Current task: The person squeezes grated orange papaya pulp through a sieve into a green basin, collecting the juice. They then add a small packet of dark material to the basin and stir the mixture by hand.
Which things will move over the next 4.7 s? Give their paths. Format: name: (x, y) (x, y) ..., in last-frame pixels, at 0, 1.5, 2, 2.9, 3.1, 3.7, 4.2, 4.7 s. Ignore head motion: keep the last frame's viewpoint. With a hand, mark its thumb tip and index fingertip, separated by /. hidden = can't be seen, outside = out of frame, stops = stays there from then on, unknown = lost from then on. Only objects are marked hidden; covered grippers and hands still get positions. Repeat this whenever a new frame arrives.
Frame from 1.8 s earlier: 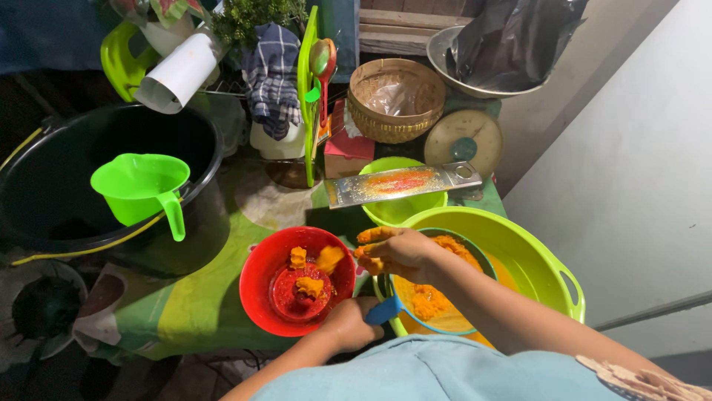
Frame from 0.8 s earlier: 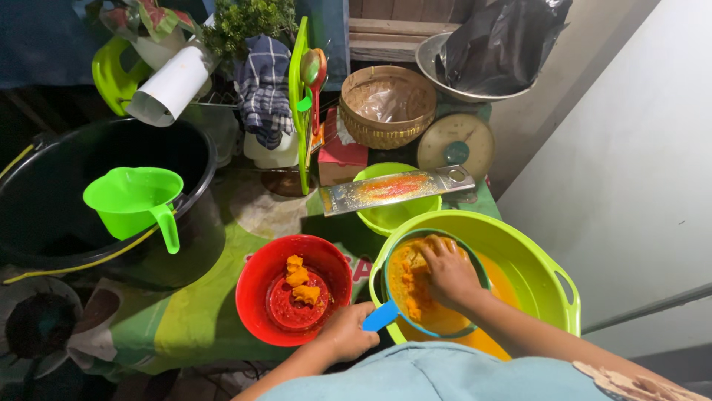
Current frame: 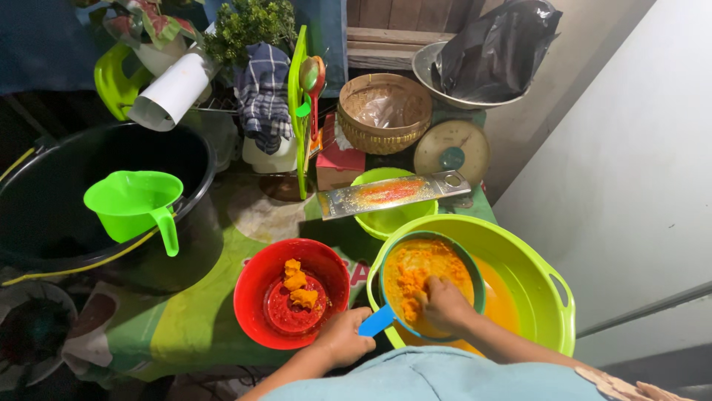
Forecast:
lump of orange papaya pulp: (425, 296) (433, 288) (433, 278) (436, 281) (437, 281) (436, 283) (443, 277) (442, 275)
right hand: (418, 293)/(426, 285) (421, 275)/(416, 274) (411, 273)/(417, 286) (415, 269)/(427, 282) (418, 280)/(422, 275) (422, 263)/(419, 269) (436, 243)/(445, 274) (431, 246)/(437, 275)

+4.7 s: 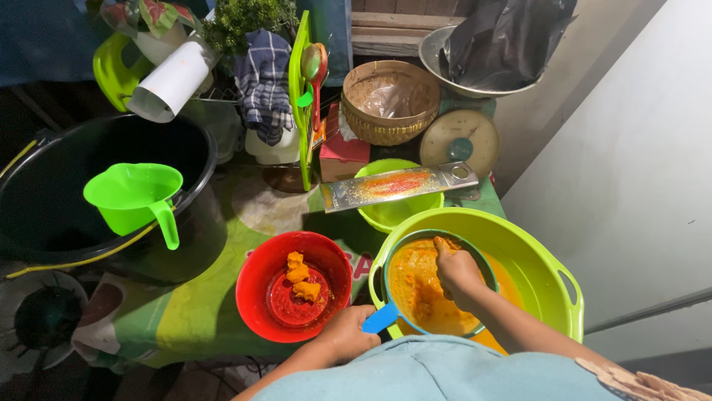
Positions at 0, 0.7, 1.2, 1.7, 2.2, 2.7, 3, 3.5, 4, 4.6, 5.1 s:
lump of orange papaya pulp: (447, 270) (449, 263) (449, 268) (445, 272) (440, 273) (439, 268) (445, 272) (448, 269) (444, 272) (442, 269) (438, 259)
right hand: (437, 240)/(443, 269) (439, 246)/(440, 273) (439, 253)/(442, 278) (424, 268)/(433, 273) (429, 267)/(422, 262) (424, 261)/(422, 270) (424, 261)/(443, 281) (437, 260)/(445, 275) (426, 265)/(443, 278) (428, 270)/(438, 268) (429, 264)/(422, 253)

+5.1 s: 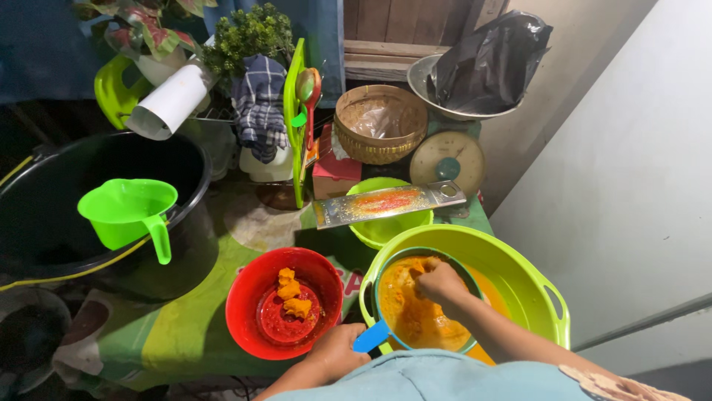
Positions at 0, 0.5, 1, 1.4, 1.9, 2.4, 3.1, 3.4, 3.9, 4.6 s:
lump of orange papaya pulp: (428, 275) (319, 268) (312, 297) stops
handful of orange papaya pulp: hidden hidden hidden hidden hidden hidden hidden (423, 289) (414, 307) (416, 307)
left hand: (364, 359)/(365, 349) (368, 363)/(367, 344) (369, 360)/(369, 346) (368, 363)/(368, 345) (384, 357)/(376, 346) (387, 354)/(375, 353) (388, 354)/(388, 348) (385, 356)/(383, 352) (384, 351)/(378, 349) (373, 360)/(372, 343)
right hand: (419, 280)/(413, 269) (344, 265)/(339, 256) (409, 290)/(414, 274) (401, 293)/(404, 274) (399, 293)/(398, 275) (398, 292)/(396, 278) (416, 293)/(415, 274) (420, 304)/(421, 294) (406, 321)/(409, 316) (411, 332)/(412, 305)

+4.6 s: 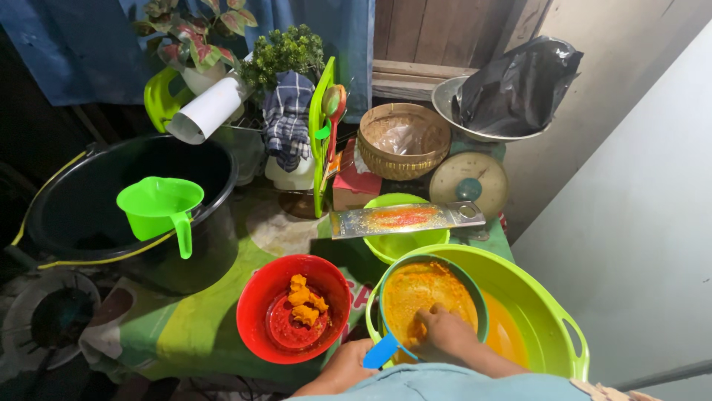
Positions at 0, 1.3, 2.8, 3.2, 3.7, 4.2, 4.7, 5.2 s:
handful of orange papaya pulp: (424, 323) (434, 296) (433, 300) (441, 290) (439, 284) (447, 303) (439, 287) (430, 290)
right hand: (417, 348)/(420, 321) (412, 287)/(431, 314) (408, 295)/(429, 305) (438, 296)/(435, 288) (439, 288)/(429, 286) (440, 310)/(441, 304) (441, 301)/(435, 276) (426, 295)/(422, 283)

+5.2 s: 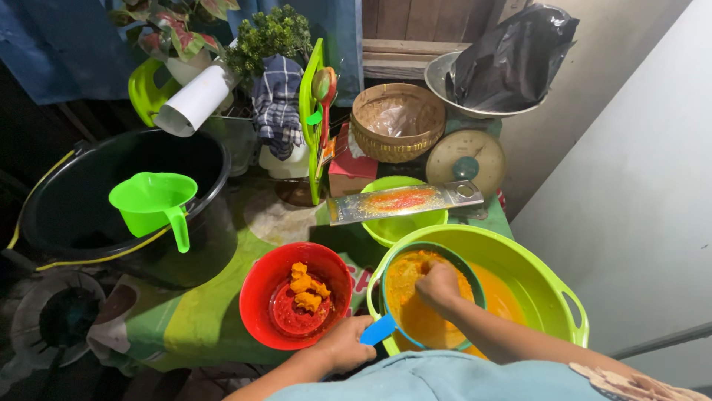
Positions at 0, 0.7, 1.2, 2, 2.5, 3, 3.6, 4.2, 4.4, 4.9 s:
handful of orange papaya pulp: (428, 273) (405, 268) (399, 280) (417, 269) (430, 274) (444, 275) (438, 292) (406, 297) (420, 300) (425, 303)
right hand: (424, 278)/(421, 266) (407, 275)/(397, 257) (393, 291)/(393, 272) (420, 277)/(418, 258) (433, 285)/(420, 262) (446, 294)/(437, 268) (437, 301)/(428, 283) (404, 310)/(398, 295) (419, 320)/(413, 316) (436, 306)/(423, 296)

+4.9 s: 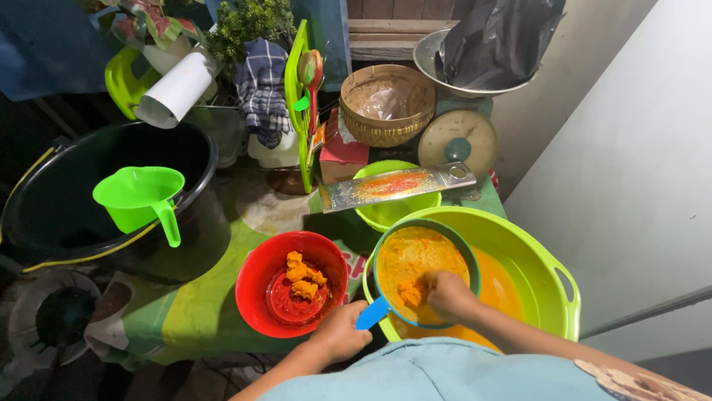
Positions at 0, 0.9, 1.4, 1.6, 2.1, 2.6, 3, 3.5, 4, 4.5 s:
handful of orange papaya pulp: (421, 288) (423, 302) (437, 287) (443, 277) (444, 268) (443, 264) (441, 264) (432, 272) (407, 296) (423, 299)
right hand: (431, 291)/(418, 282) (418, 314)/(414, 298) (431, 258)/(425, 269) (437, 268)/(429, 263) (422, 240)/(433, 263) (425, 234)/(437, 262) (427, 241)/(434, 269) (430, 280)/(424, 271) (399, 311)/(397, 307) (426, 313)/(417, 306)

